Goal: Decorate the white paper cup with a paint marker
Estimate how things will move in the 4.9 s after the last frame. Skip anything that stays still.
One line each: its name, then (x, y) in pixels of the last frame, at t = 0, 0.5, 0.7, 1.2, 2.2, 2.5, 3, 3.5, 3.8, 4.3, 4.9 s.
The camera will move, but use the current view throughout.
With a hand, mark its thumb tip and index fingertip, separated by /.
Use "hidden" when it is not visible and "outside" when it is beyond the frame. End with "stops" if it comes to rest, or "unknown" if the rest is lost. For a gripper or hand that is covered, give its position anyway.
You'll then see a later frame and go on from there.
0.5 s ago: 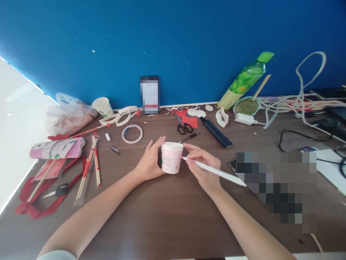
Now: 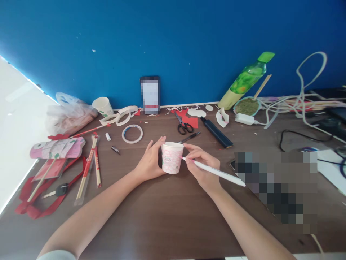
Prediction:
white acrylic paint marker: (214, 171) (214, 171) (214, 171) (212, 162) (208, 173) (209, 173) (210, 172) (207, 181) (206, 179) (207, 178) (214, 172)
right hand: (186, 158)/(186, 161) (186, 158)/(187, 161) (185, 158)/(186, 161) (198, 151)/(192, 156) (181, 158)/(184, 161) (181, 158)/(184, 162) (182, 157)/(186, 162) (180, 164)/(181, 166) (179, 163)/(181, 166) (180, 161)/(182, 165) (193, 155)/(190, 161)

